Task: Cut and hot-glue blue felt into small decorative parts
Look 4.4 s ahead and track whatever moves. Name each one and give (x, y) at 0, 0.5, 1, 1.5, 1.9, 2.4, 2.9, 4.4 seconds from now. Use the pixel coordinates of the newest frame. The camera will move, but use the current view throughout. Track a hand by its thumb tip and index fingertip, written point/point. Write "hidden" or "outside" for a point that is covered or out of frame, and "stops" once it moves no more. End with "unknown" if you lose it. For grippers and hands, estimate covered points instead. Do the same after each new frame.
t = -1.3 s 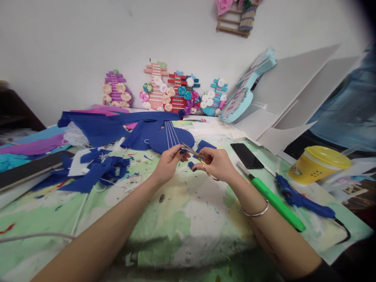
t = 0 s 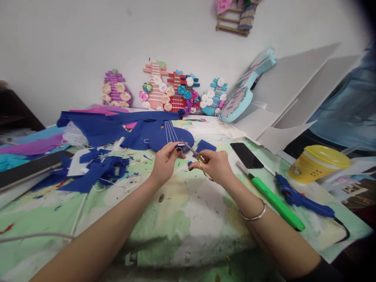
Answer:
gold-handled scissors: (197, 157) (197, 158) (197, 157) (204, 153) (206, 160) hidden hidden (220, 163)
small folded blue felt piece: (180, 146) (181, 151) (182, 151) (184, 150) (186, 160) (188, 161) (194, 167) (190, 165)
left hand: (183, 147)/(187, 146) (185, 148)/(187, 156) (185, 149)/(187, 157) (185, 149)/(191, 153) (190, 164)/(190, 162) (194, 164)/(192, 166) (196, 172)/(197, 165) (187, 162)/(186, 162)
right hand: (186, 162)/(203, 165) (187, 166)/(200, 162) (188, 166)/(203, 164) (193, 156)/(207, 161) (211, 165)/(208, 161) (193, 162)/(191, 161) (195, 174)/(193, 175) (191, 164)/(196, 161)

